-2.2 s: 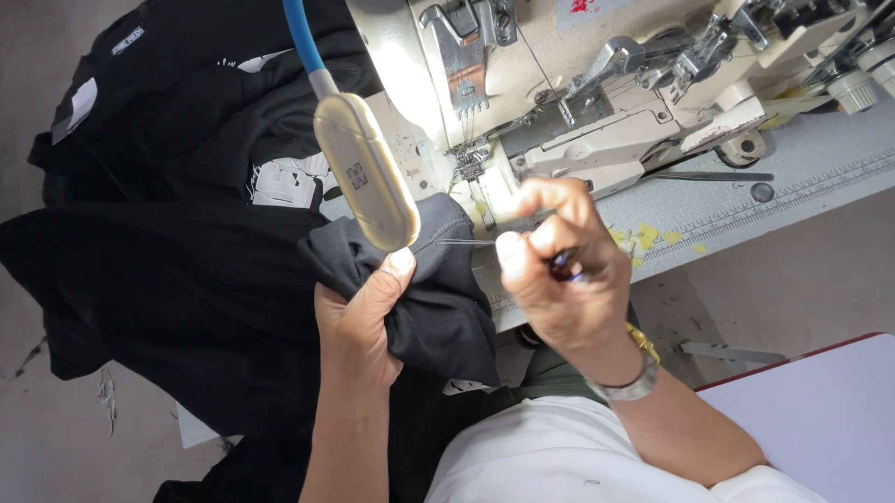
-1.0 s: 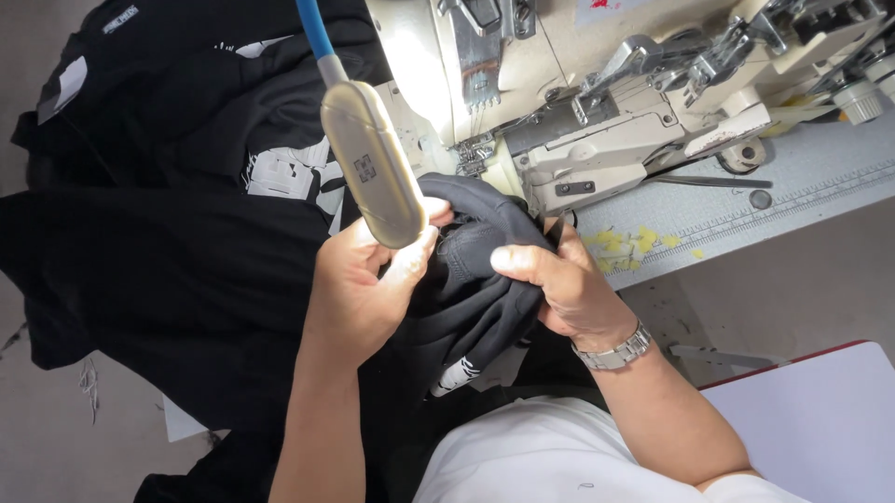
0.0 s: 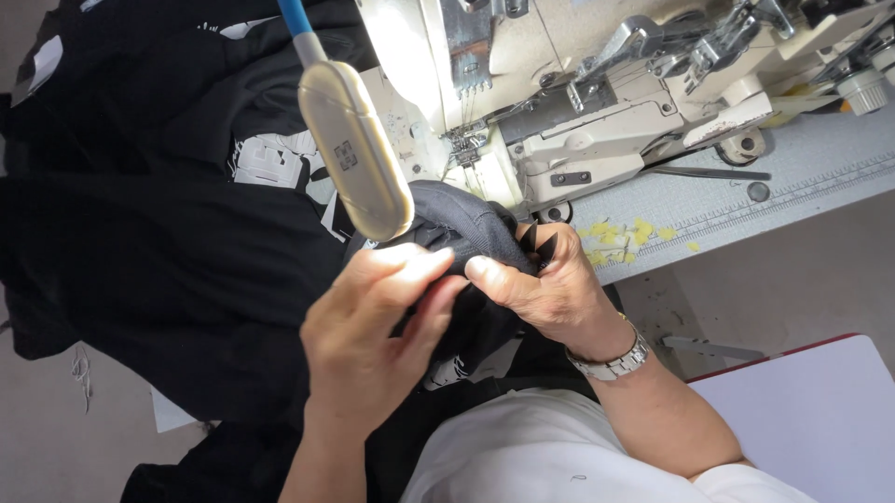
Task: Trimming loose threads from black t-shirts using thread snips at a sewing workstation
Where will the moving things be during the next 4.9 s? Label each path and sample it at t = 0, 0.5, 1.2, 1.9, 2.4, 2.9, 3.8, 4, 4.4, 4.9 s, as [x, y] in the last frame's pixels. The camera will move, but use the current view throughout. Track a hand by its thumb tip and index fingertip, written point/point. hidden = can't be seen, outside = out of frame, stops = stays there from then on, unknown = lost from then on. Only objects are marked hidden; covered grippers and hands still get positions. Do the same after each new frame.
blue thread snips: [540, 247] [540, 235] [545, 220] [546, 203] [549, 222] [560, 213] [547, 231] [559, 224] [559, 218] [546, 230]
left hand: [447, 276]/[445, 259] [394, 243]/[389, 247] [438, 245]/[430, 237] [397, 235]/[398, 237] [441, 243]/[445, 243] [378, 243]/[382, 242] [421, 236]/[426, 258] [397, 238]/[389, 257] [387, 250]/[383, 254] [419, 246]/[417, 266]
right hand: [470, 266]/[501, 285] [472, 255]/[504, 277] [482, 229]/[472, 218] [486, 218]/[468, 208] [492, 236]/[485, 219] [495, 216]/[486, 198] [481, 239]/[480, 230] [493, 230]/[488, 221] [494, 229]/[487, 212] [490, 235]/[488, 226]

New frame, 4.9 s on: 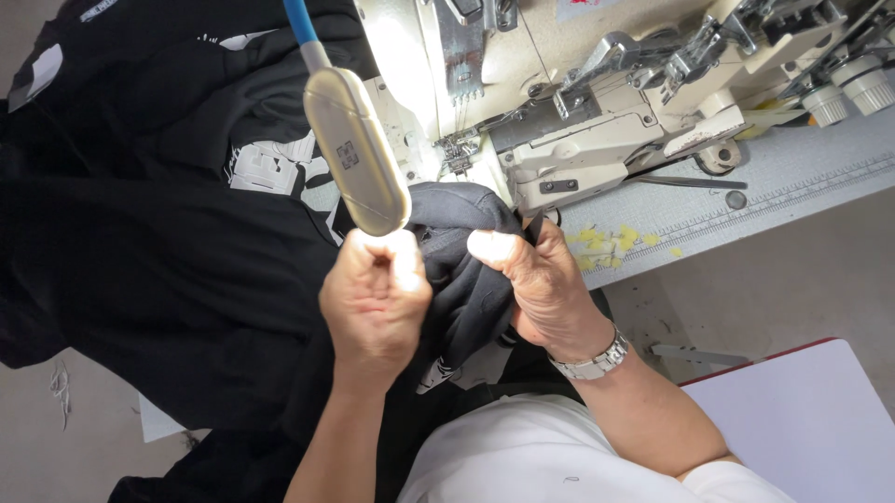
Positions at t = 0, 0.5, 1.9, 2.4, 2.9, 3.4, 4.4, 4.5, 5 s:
black t-shirt: [255, 305] [257, 309] [225, 304] [236, 307] [236, 311] [240, 311] [231, 315] stops
blue thread snips: [533, 231] hidden [498, 272] [485, 264] [494, 264] [483, 266] [478, 273] [494, 263] [475, 273]
left hand: [412, 246]/[409, 265] [407, 315]/[434, 252] [350, 227]/[364, 200] [375, 240]/[396, 202] [365, 236]/[387, 200] [378, 242]/[387, 202] [402, 258]/[364, 216] [392, 257]/[369, 214] [376, 249]/[370, 210]
right hand: [480, 235]/[478, 228] [457, 276]/[442, 249] [455, 275]/[449, 244] [451, 259]/[460, 258] [461, 257]/[460, 249] [448, 262]/[478, 278] [459, 257]/[468, 258] [469, 269]/[479, 267] [442, 279]/[451, 273]

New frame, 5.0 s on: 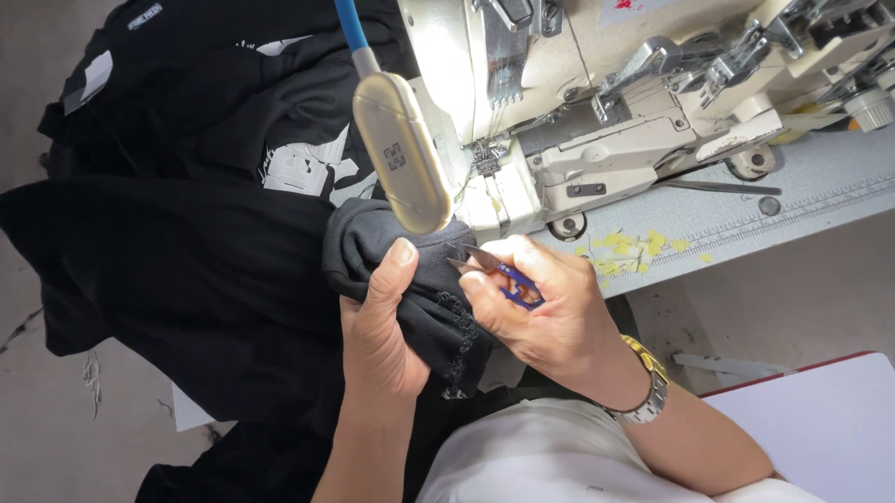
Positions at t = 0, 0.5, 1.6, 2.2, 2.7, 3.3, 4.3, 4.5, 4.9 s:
blue thread snips: [503, 275] [497, 273] [489, 248] [558, 217] [535, 298] [541, 242] [555, 247] [540, 273] [500, 276]
left hand: [408, 249]/[402, 212] [419, 259]/[398, 221] [460, 268]/[426, 242] [400, 189]/[387, 211] [401, 206]/[382, 214] [414, 235]/[394, 248] [422, 255]/[377, 293] [413, 242]/[401, 236] [416, 240]/[412, 219]
right hand: [471, 280]/[480, 275] [467, 269]/[498, 283] [445, 277]/[448, 265] [516, 216]/[519, 228] [484, 246]/[490, 245] [498, 228]/[512, 253] [510, 243]/[529, 267] [502, 264]/[510, 248] [468, 278]/[490, 271]

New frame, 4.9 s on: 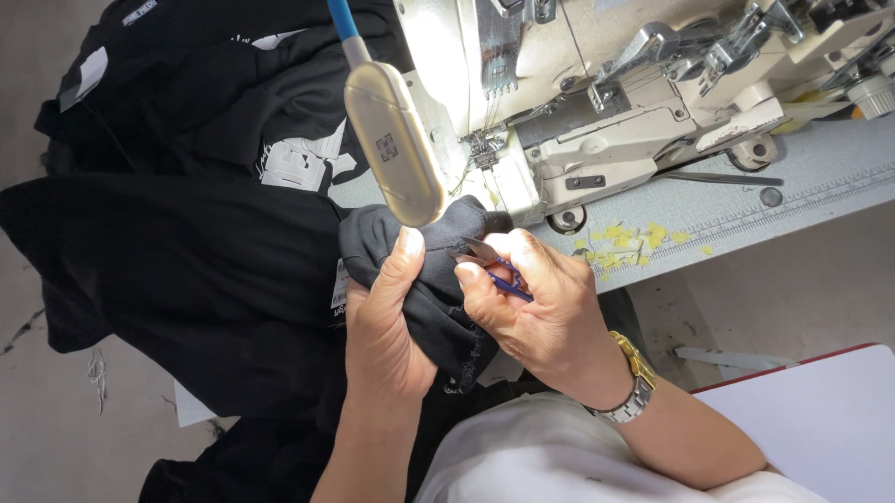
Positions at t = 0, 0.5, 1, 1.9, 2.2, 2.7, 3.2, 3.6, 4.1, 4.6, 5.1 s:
black t-shirt: [273, 300] [272, 298] [258, 304] [541, 317] [482, 338] [424, 341] [447, 331] [446, 330] [448, 327] [446, 323] [455, 323]
blue thread snips: [498, 270] [495, 283] [492, 298] hidden hidden [566, 246] [572, 232] [568, 245] [571, 255] [566, 266] [565, 263]
left hand: [412, 234]/[409, 213] [400, 236]/[390, 239] [443, 358]/[443, 304] [368, 478]/[351, 450] [398, 359]/[399, 362] [304, 262]/[300, 233] [358, 305]/[321, 299] [382, 300]/[362, 290] [317, 279]/[342, 283] [403, 332]/[411, 311] [402, 324]/[404, 312]
right hand: [465, 272]/[488, 265] [498, 268]/[493, 279] [465, 327]/[433, 306] [830, 335]/[789, 332] [741, 382]/[701, 378] [503, 275]/[475, 255] [527, 265]/[499, 243] [507, 289]/[482, 250] [497, 290]/[475, 253] [484, 277]/[468, 220] [484, 290]/[472, 225]

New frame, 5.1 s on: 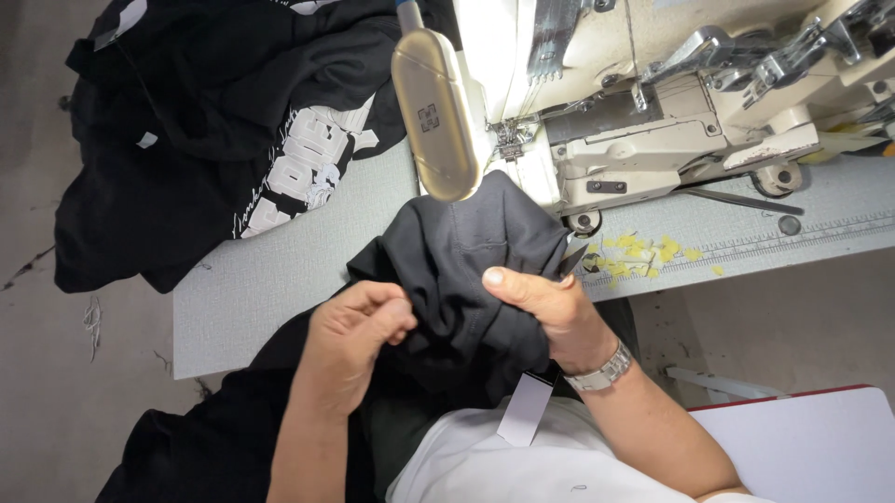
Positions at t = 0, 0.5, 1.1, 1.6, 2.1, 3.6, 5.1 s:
black t-shirt: [454, 307] [462, 312] [435, 309] [441, 307] [440, 319] [477, 332] [469, 334]
blue thread snips: [571, 261] [589, 230] [579, 239] [572, 268] [555, 262] [539, 241] [525, 263]
left hand: [401, 302]/[405, 291] [408, 308]/[426, 269] [329, 267]/[352, 276] [412, 266]/[421, 242] [400, 215]/[444, 212] [468, 233]/[479, 177] [461, 236]/[475, 200]
right hand: [487, 278]/[483, 214] [548, 251]/[526, 254] [513, 256]/[492, 235] [480, 257]/[463, 188] [489, 260]/[507, 251] [507, 240]/[497, 233] [488, 261]/[485, 232]

